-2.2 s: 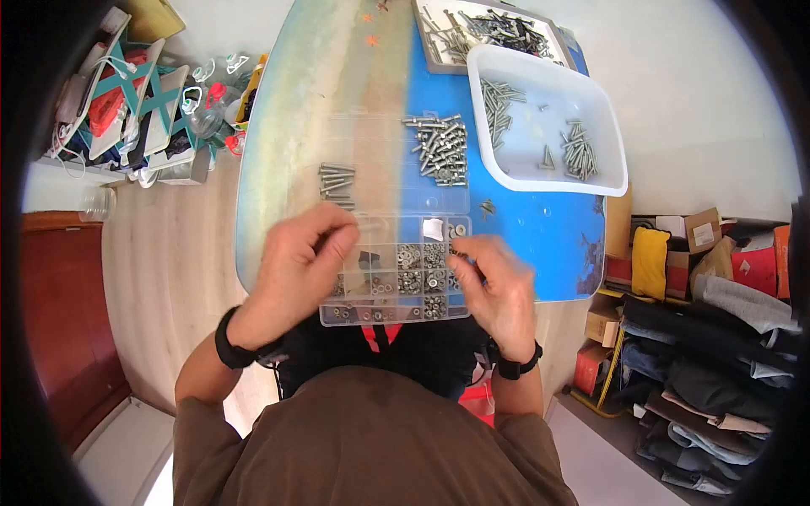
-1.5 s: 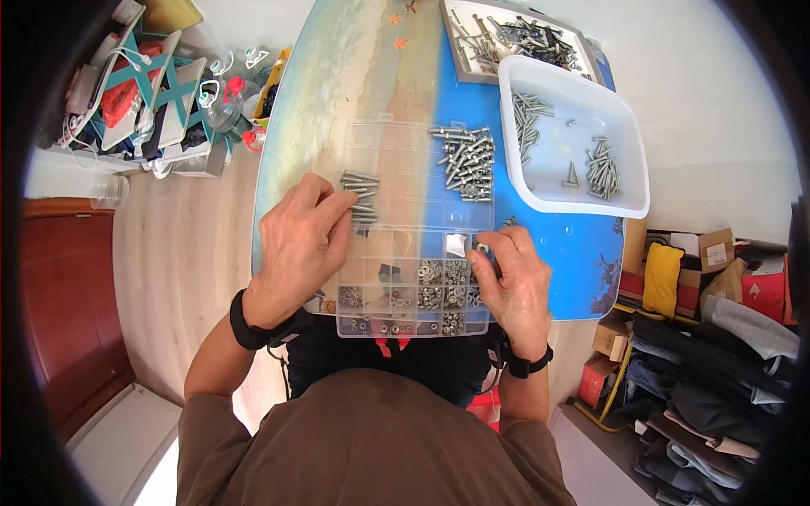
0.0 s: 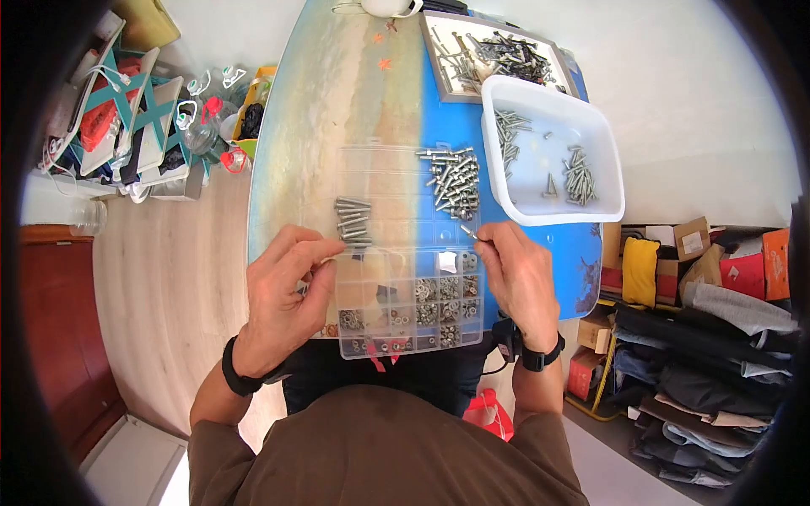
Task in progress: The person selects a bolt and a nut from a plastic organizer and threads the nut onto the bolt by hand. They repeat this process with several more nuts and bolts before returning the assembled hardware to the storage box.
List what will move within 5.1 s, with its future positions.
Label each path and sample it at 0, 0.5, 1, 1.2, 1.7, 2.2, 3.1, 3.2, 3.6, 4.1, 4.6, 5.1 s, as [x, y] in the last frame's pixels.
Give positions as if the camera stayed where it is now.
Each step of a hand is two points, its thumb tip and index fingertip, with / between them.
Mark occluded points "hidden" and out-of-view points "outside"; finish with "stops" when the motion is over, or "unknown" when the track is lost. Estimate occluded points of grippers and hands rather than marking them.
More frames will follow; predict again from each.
silver bolt: [470, 233] [432, 340] [451, 358] [453, 366] [454, 382] [450, 381] [437, 382] [441, 384] [437, 388] [434, 392] [434, 389] [429, 378]
small steel nut: hidden hidden hidden [454, 366] [453, 382] [454, 379] [437, 374] [444, 380] [444, 386] [442, 387] [443, 388] hidden
left hand: [325, 265]/[334, 245] [430, 354]/[437, 348] [437, 362]/[439, 348] [445, 374]/[441, 366] [446, 386]/[445, 386] [451, 389]/[447, 391] [431, 391]/[423, 393] [431, 391]/[424, 391] [426, 392]/[418, 391] [424, 398]/[415, 398] [423, 394]/[414, 394] [421, 385]/[426, 384]
right hand: [482, 247]/[488, 240] [438, 359]/[444, 349] [447, 379]/[453, 367] [467, 368]/[462, 354] [457, 383]/[454, 372] [445, 392]/[441, 367] [435, 382]/[441, 363] [437, 391]/[444, 372] [426, 393]/[434, 364] [431, 400]/[437, 370] [435, 398]/[429, 382] [428, 381]/[427, 372]

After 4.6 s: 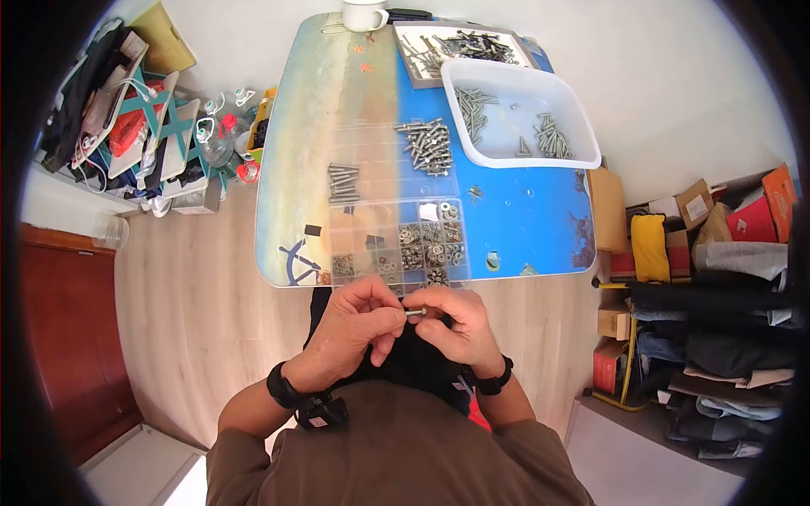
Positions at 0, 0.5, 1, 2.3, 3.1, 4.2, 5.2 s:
silver bolt: [414, 311] [412, 306] [411, 309] hidden [415, 284] [420, 299] hidden
small steel nut: [424, 311] hidden hidden hidden [459, 253] hidden hidden
left hand: [402, 314]/[393, 315] [404, 314]/[405, 305] [414, 320]/[411, 305] [417, 298]/[414, 296] [410, 285]/[409, 294] [411, 302]/[413, 297] [331, 181]/[332, 177]
right hand: [416, 323]/[409, 305] [411, 312]/[412, 305] [420, 301]/[423, 305] [421, 293]/[428, 295] [459, 261]/[464, 245] [417, 307]/[416, 288] [454, 219]/[454, 203]

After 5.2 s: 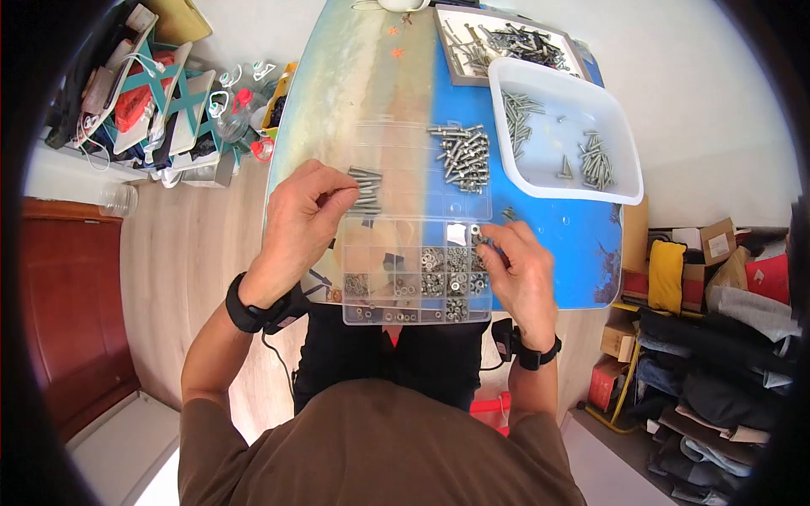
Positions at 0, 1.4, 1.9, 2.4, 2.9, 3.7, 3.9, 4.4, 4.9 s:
silver bolt: hidden [476, 199] [476, 236] [428, 352] [420, 371] [423, 366] [419, 362] [417, 355] [413, 353]
small steel nut: hidden hidden hidden hidden hidden [425, 366] [423, 362] [417, 356] [413, 353]
left hand: [350, 193]/[351, 189] [312, 214]/[318, 190] [352, 268]/[359, 243] [425, 360]/[432, 348] [411, 376]/[415, 366] [415, 374]/[415, 365] [414, 372]/[412, 362] [404, 352]/[403, 351] [399, 349]/[387, 360]
right hand: [484, 249]/[487, 232] [479, 203]/[483, 193] [474, 243]/[475, 239] [431, 339]/[427, 337] [433, 370]/[429, 354] [436, 356]/[430, 358] [433, 356]/[426, 355] [412, 360]/[418, 350] [411, 358]/[413, 351]

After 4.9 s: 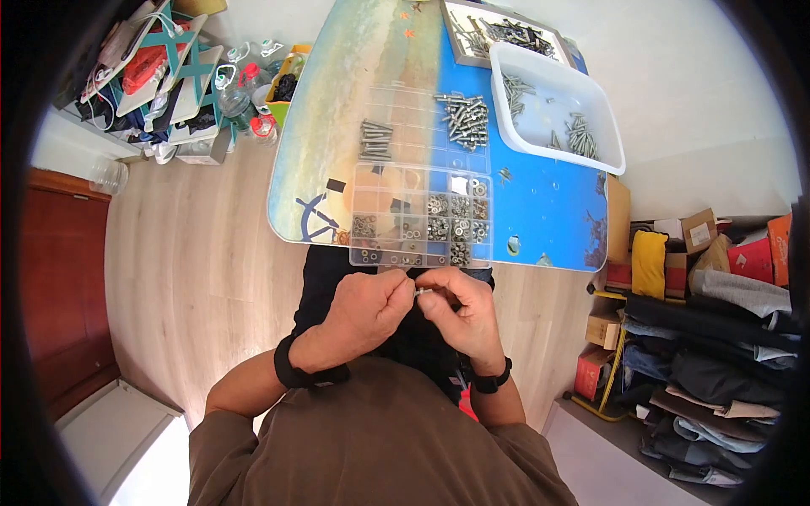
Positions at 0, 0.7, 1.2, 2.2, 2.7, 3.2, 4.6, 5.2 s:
silver bolt: [421, 291] [426, 291] [430, 292] [443, 293] [448, 296] [448, 288] [447, 276] [438, 281]
small steel nut: [421, 291] [426, 291] [433, 291] [447, 294] [456, 297] hidden hidden hidden
left hand: [408, 285]/[394, 299] [415, 280]/[397, 312] [421, 281]/[402, 311] [432, 285]/[411, 310] [435, 285]/[415, 308] [443, 279]/[428, 301] [440, 271]/[434, 273] [435, 263]/[421, 294]
right hand: [419, 296]/[422, 289] [423, 300]/[426, 282] [433, 302]/[438, 270] [448, 307]/[454, 281] [454, 304]/[455, 289] [454, 292]/[451, 284] [450, 277]/[449, 272] [444, 287]/[452, 278]

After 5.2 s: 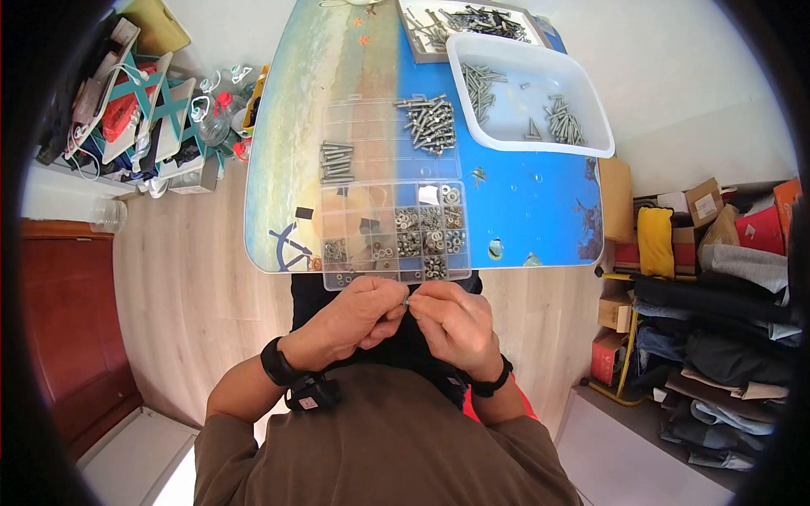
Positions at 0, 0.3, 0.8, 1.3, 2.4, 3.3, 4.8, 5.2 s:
silver bolt: [406, 302] [409, 297] [413, 290] [410, 292] [409, 279] hidden hidden hidden
left hand: [402, 284]/[390, 316] [401, 287]/[401, 298] [404, 297]/[407, 284] [408, 278]/[393, 307] [404, 261]/[403, 294] [362, 257]/[355, 266] [317, 175]/[322, 158] [312, 181]/[317, 154]
right hand: [414, 307]/[417, 300] [413, 301]/[416, 293] [421, 295]/[423, 284] [419, 298]/[421, 290] [445, 269]/[452, 244] [442, 241]/[446, 225] [450, 162]/[447, 146] [438, 161]/[442, 149]

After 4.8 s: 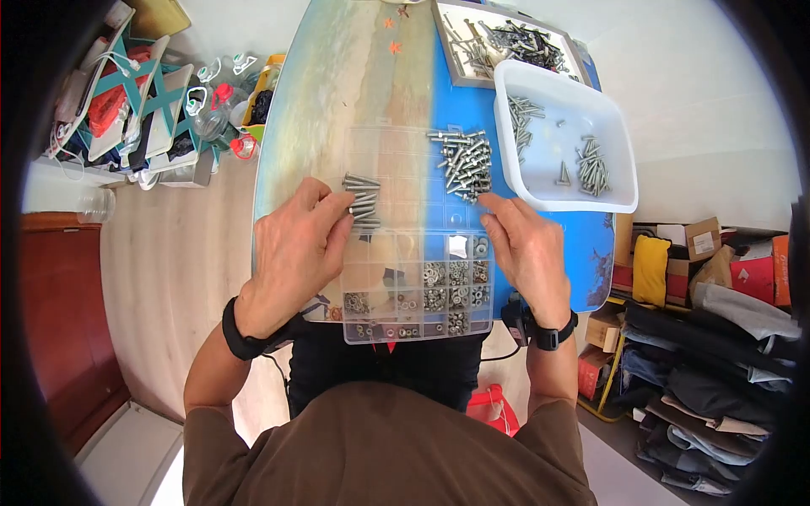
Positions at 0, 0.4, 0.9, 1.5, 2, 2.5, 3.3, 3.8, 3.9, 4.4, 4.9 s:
silver bolt: hidden [467, 202] [472, 248] [439, 359] [440, 367] [430, 366] [441, 349] stops
left hand: [342, 222]/[348, 203] [336, 231]/[344, 201] [379, 287]/[385, 265] [430, 372]/[447, 351] [431, 377]/[438, 363] [431, 374]/[437, 364] [429, 358]/[427, 348] [426, 347]/[421, 347] [425, 345]/[422, 349] [426, 352]/[415, 362] [426, 354]/[415, 367]
right hand: [489, 219]/[488, 202] [474, 213]/[480, 201] [474, 257]/[477, 244] [451, 356]/[425, 355] [434, 371]/[421, 364] [439, 363]/[436, 358] [442, 353]/[438, 344] [433, 357]/[438, 342] [435, 356]/[440, 342] [436, 355]/[445, 336] [443, 357]/[452, 336]

